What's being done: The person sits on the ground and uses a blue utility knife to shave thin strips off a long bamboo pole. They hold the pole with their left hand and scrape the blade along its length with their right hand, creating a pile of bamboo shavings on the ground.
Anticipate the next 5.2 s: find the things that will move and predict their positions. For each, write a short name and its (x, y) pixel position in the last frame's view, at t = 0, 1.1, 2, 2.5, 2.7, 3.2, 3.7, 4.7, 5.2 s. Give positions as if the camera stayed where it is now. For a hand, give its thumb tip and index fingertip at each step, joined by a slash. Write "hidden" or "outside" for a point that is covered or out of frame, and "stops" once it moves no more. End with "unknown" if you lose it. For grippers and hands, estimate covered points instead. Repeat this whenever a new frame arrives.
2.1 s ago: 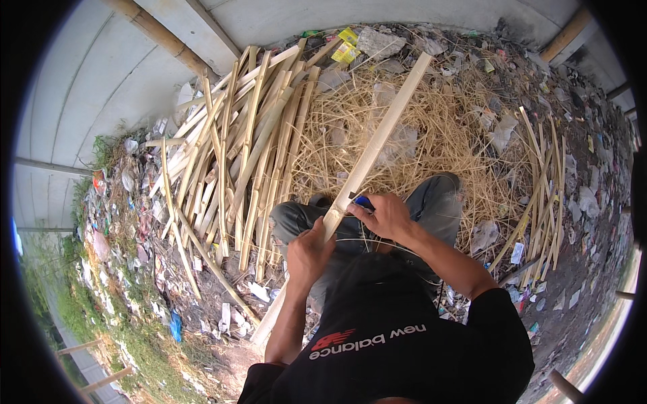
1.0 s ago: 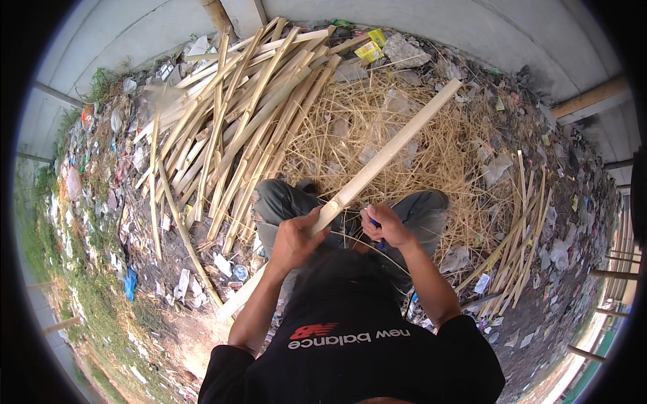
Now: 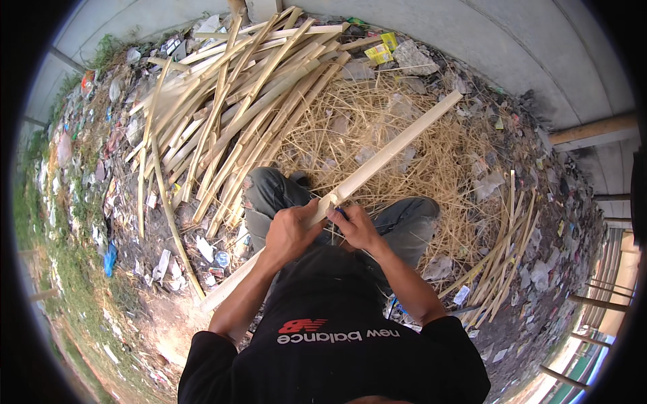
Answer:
long flat bamboo slat: (336, 197) (332, 188) (324, 199) (320, 190) (321, 193) (319, 189) (325, 181) (317, 169) (322, 170)
blue utility knife: (342, 213) (354, 198) (379, 165) (346, 204) (334, 203) (364, 187) (364, 188) (334, 216) (333, 192)
left hand: (321, 225)/(313, 203) (326, 211)/(310, 199) (316, 228)/(305, 219) (311, 211)/(309, 216) (313, 211)/(311, 220) (313, 209)/(312, 210) (320, 204)/(304, 190) (312, 192)/(296, 182) (311, 188)/(310, 202)
right hand: (332, 210)/(333, 219) (347, 198)/(358, 202) (377, 169)/(384, 180) (340, 206)/(351, 209) (330, 203)/(344, 206) (350, 185)/(354, 192) (338, 185)/(339, 187) (326, 220)/(330, 213) (328, 197)/(338, 195)

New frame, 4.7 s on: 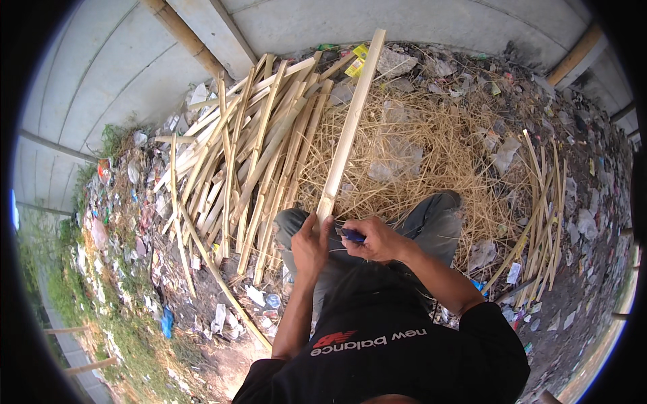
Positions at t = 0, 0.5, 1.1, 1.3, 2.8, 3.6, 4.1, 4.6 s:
long flat bamboo slat: (329, 198) (332, 198) (350, 197) (348, 190) (353, 206) (336, 198) (322, 192) (339, 190)
blue utility knife: (354, 236) (347, 214) (363, 199) (360, 193) (443, 105) (356, 207) (483, 121) (362, 189)
left hand: (329, 220)/(314, 215) (326, 217)/(330, 229) (327, 240)/(337, 245) (325, 236)/(333, 241) (312, 263)/(315, 258) (322, 244)/(306, 232) (287, 267)/(278, 263) (314, 244)/(302, 234)
right hand: (348, 241)/(350, 234) (343, 220)/(354, 216) (355, 216)/(367, 208) (354, 205)/(369, 202) (435, 110)/(437, 130) (352, 213)/(364, 209) (477, 115)/(475, 136) (356, 196)/(372, 198)

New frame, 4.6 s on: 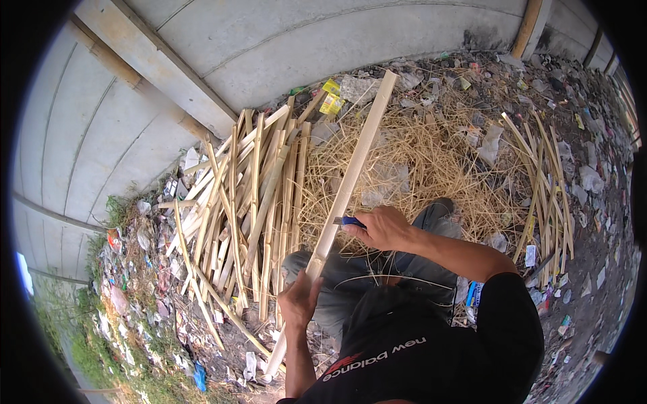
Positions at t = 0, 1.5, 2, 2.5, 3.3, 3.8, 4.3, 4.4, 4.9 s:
long flat bamboo slat: (332, 226) (351, 221) (349, 225) (333, 239) (292, 233) (198, 264) (320, 225) (323, 227) (347, 201)
blue utility knife: (351, 221) (400, 152) (379, 170) (350, 216) (435, 149) (377, 205) (362, 201) (363, 199) (374, 178)
left hand: (319, 280)/(306, 274) (321, 310)/(316, 305) (332, 284)/(332, 280) (328, 275)/(325, 278) (283, 290)/(273, 285) (190, 275)/(195, 255) (299, 240)/(302, 228) (302, 242)/(306, 228) (311, 277)/(293, 266)
right hand: (346, 229)/(363, 227) (382, 148)/(384, 159) (361, 173)/(369, 184) (344, 223)/(361, 224) (435, 135)/(434, 160) (365, 203)/(367, 215) (342, 197)/(350, 209) (343, 192)/(355, 208) (357, 169)/(362, 182)

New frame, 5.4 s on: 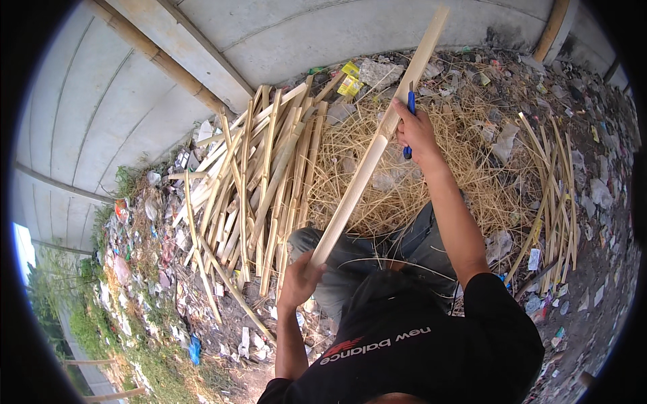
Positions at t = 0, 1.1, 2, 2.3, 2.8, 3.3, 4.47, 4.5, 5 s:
long flat bamboo slat: (375, 151) (339, 150) (375, 150) (397, 170) (427, 211) (407, 199) (391, 199) stops
blue utility knife: (410, 109) (344, 219) (389, 209) (399, 210) (499, 132) (450, 200) (394, 260) (393, 259) (416, 184)
left hand: (324, 266)/(319, 256) (328, 234)/(323, 235) (361, 235)/(354, 227) (378, 249)/(371, 245) (388, 303)/(386, 293) (389, 287)/(385, 275) (379, 281)/(363, 259) (379, 281)/(363, 259) (382, 284)/(368, 263)
right hand: (394, 100)/(402, 119) (340, 228)/(357, 218) (386, 215)/(398, 212) (395, 220)/(408, 214) (489, 133)/(492, 145) (448, 205)/(450, 209) (394, 265)/(409, 258) (393, 265)/(408, 256) (405, 197)/(418, 198)

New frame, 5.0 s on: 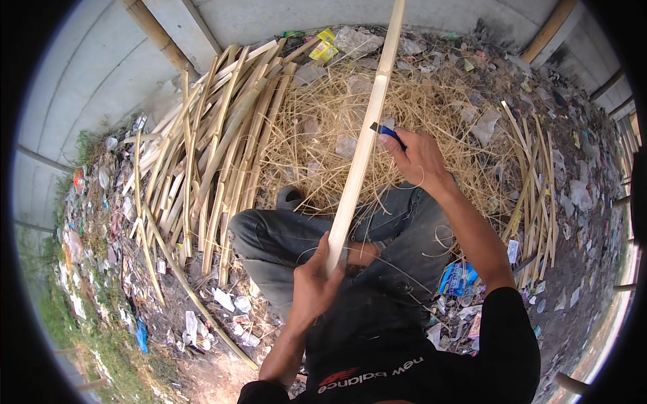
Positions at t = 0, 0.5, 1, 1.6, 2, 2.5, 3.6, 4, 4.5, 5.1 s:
long flat bamboo slat: (362, 157) (360, 165) (380, 171) (371, 162) (363, 162) (348, 162) (352, 162) (348, 160) (346, 158) (355, 157)
blue utility knife: (390, 135) (382, 147) (439, 102) (409, 128) (462, 99) (342, 229) (369, 178) (359, 216) (348, 207) (366, 174)
left hand: (341, 262)/(324, 234) (331, 277)/(319, 253) (326, 297)/(323, 271) (324, 283)/(318, 258) (318, 289)/(321, 266) (325, 257)/(338, 243) (329, 265)/(339, 249) (328, 257)/(336, 242) (327, 255)/(336, 246) (329, 261)/(339, 241)
right hand: (375, 148)/(391, 155) (375, 155)/(383, 157) (437, 102)/(434, 119) (394, 136)/(395, 119) (441, 91)/(441, 97) (341, 232)/(351, 220) (355, 199)/(366, 195) (350, 230)/(361, 219) (340, 217)/(351, 208) (347, 208)/(358, 202)

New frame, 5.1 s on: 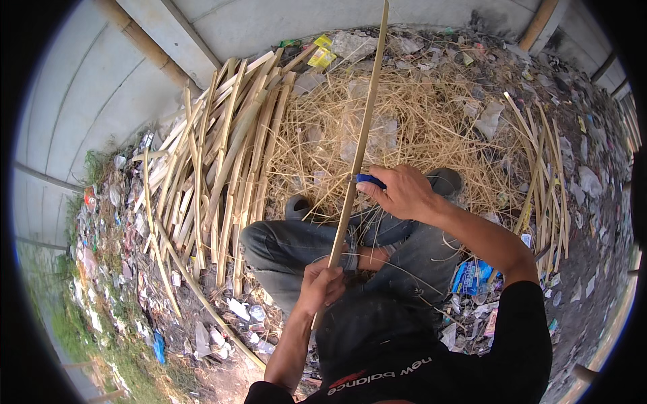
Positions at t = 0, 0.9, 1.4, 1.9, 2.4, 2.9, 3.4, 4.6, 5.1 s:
long flat bamboo slat: (358, 164) (363, 172) (371, 172) (379, 187) (381, 182) (384, 180) (365, 180) (383, 176) (368, 173)
blue utility knife: (369, 181) (381, 162) (415, 150) (382, 201) (398, 158) (403, 163) (376, 204) (433, 106) (370, 227)
left hand: (338, 269)/(348, 248) (336, 285)/(343, 262) (342, 281)/(334, 259) (354, 278)/(348, 261) (361, 285)/(346, 258) (140, 333)/(110, 273) (356, 265)/(341, 241) (341, 286)/(326, 258) (339, 269)/(323, 240)
right hand: (352, 216)/(363, 208) (377, 169)/(387, 171) (404, 152)/(412, 158) (377, 207)/(387, 201) (386, 157)/(384, 165) (381, 165)/(382, 171) (365, 212)/(378, 206) (421, 108)/(428, 129) (367, 228)/(384, 222)

